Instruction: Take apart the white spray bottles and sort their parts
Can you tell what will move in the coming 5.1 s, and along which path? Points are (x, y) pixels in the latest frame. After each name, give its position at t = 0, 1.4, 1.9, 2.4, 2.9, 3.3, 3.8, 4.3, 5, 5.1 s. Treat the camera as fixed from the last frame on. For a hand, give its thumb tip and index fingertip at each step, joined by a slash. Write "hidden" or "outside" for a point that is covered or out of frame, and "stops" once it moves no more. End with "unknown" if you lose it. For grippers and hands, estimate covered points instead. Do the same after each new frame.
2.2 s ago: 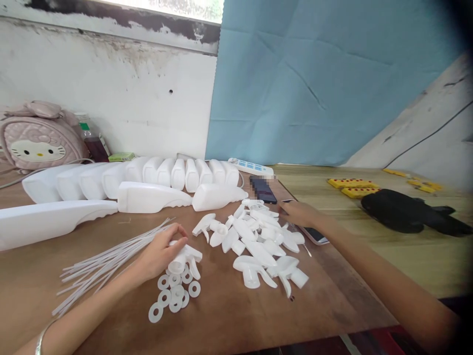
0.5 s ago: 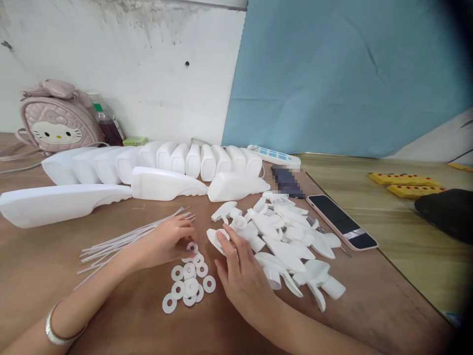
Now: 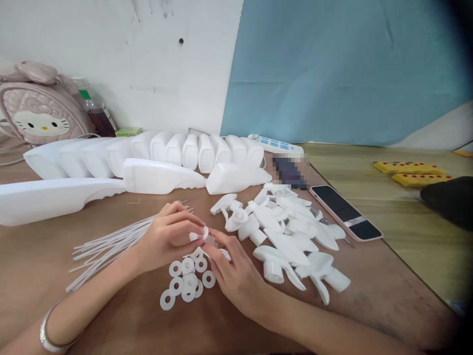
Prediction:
thin white dip tube: hidden hidden hidden hidden hidden hidden (124, 184) (134, 192) (129, 193) (129, 193)
white ring washer: (199, 235) (208, 240) (208, 242) (207, 241) hidden hidden hidden hidden hidden hidden
left hand: (200, 239)/(202, 237) (201, 249)/(204, 249) (205, 251)/(209, 243) (205, 251)/(209, 244) (179, 223)/(175, 226) (143, 240)/(142, 249) (161, 209)/(161, 211) (168, 215)/(167, 217) stops
right hand: (218, 255)/(202, 242) (209, 254)/(209, 251) (209, 255)/(216, 232) (210, 255)/(215, 234) stops

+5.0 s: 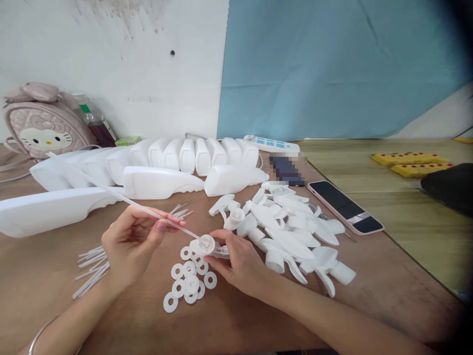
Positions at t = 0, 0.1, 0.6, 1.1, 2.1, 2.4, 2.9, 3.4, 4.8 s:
white plastic bottle: (50, 210) (50, 210) (50, 210) (50, 210) (50, 210) (50, 210) (50, 210) (36, 219) outside
thin white dip tube: (127, 199) (127, 199) (130, 200) (152, 186) (114, 210) (118, 235) (162, 197) (169, 202) (123, 220)
left hand: (165, 220)/(162, 222) (167, 221)/(164, 223) (171, 225)/(164, 225) (197, 234)/(200, 232) (207, 242)/(200, 247) (208, 241)/(201, 248) (116, 202)/(107, 184) (12, 230)/outside outside
right hand: (209, 257)/(210, 239) (209, 257)/(210, 238) (208, 257)/(210, 239) (208, 256)/(210, 239) (207, 258)/(210, 239) (207, 258)/(209, 240) (209, 258)/(204, 237) (212, 256)/(209, 240) (218, 253)/(204, 240)

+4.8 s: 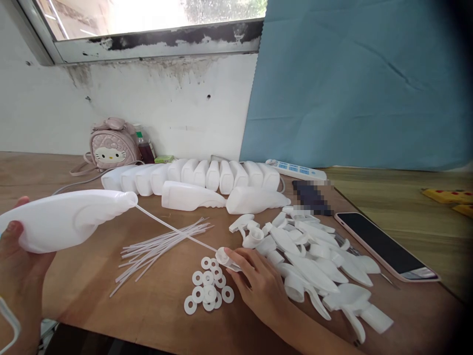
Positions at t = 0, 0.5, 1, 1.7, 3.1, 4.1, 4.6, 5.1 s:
white trigger spray head: (228, 260) (235, 269) (234, 275) (267, 276) (262, 263) (264, 261) (263, 256) (276, 260)
white plastic bottle: (63, 220) hidden hidden (180, 219) (188, 227) (185, 226) (183, 226) (180, 229)
thin white dip tube: (163, 223) (169, 236) (169, 255) hidden hidden hidden hidden hidden
right hand: (237, 266)/(225, 251) (237, 272)/(238, 261) (239, 281)/(233, 275) (255, 278)/(263, 265) (245, 269)/(258, 250) (250, 261)/(253, 253) (246, 261)/(251, 253) (255, 263)/(260, 250)

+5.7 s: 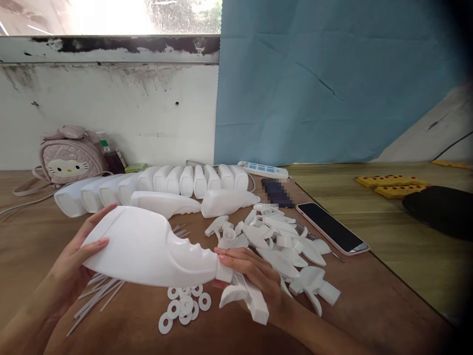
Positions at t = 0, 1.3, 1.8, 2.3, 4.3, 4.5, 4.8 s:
white trigger spray head: (242, 289) (231, 264) (250, 252) (287, 241) (13, 147) stops
white plastic bottle: (144, 248) (100, 288) (125, 286) (164, 305) (45, 187) stops
white trigger spray head: (228, 237) (228, 237) (228, 237) (228, 237) (228, 237) (220, 239) (216, 248)
right hand: (222, 288)/(221, 260) (229, 232)/(209, 253) (287, 262)/(227, 228) (277, 251)/(242, 227) (211, 279)/(196, 262) (225, 251)/(218, 230) (224, 256)/(207, 240)

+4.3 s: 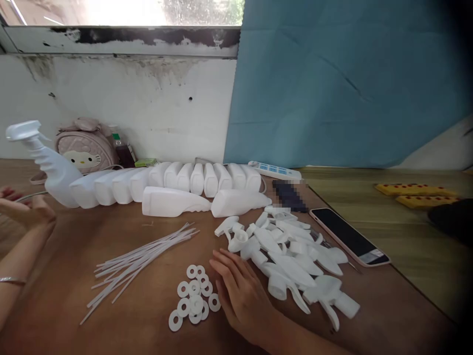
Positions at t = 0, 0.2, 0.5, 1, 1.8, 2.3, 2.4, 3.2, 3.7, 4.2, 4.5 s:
white trigger spray head: (238, 240) (236, 242) (232, 251) (200, 245) (199, 256) (204, 259) (204, 259) (205, 259) (207, 261) (208, 262) (208, 251)
right hand: (224, 281)/(209, 262) (239, 253)/(232, 231) (237, 258)/(221, 240) (216, 269)/(208, 257) (209, 268)/(204, 259) (213, 270)/(205, 262) (214, 269)/(207, 264) (213, 269)/(211, 245) (212, 270)/(211, 250) (214, 273)/(207, 252) (216, 266)/(213, 248)

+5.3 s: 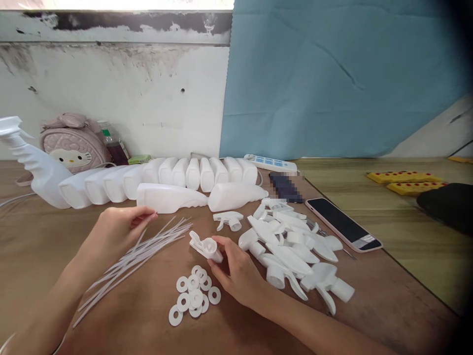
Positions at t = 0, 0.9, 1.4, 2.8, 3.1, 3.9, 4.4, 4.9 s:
white trigger spray head: (205, 248) (206, 248) (206, 248) (212, 252) (212, 252) (231, 251) (265, 224) (276, 229)
thin white dip tube: (139, 240) (185, 200) (186, 202) (237, 222) (242, 245) (144, 196) (208, 167) (194, 197)
white plastic bottle: (169, 198) (169, 198) (169, 198) (169, 198) (169, 198) (169, 198) (169, 198) (129, 196)
left hand: (157, 218)/(156, 217) (197, 214)/(192, 216) (194, 217)/(191, 217) (208, 240)/(207, 247) (206, 243)/(205, 249) (216, 239)/(212, 233) (148, 197)/(138, 188) (91, 187)/(98, 191)
right hand: (216, 259)/(212, 242) (215, 261)/(211, 244) (215, 261)/(211, 244) (213, 260)/(209, 240) (212, 260)/(208, 241) (222, 262)/(227, 246) (256, 230)/(255, 219) (260, 228)/(267, 220)

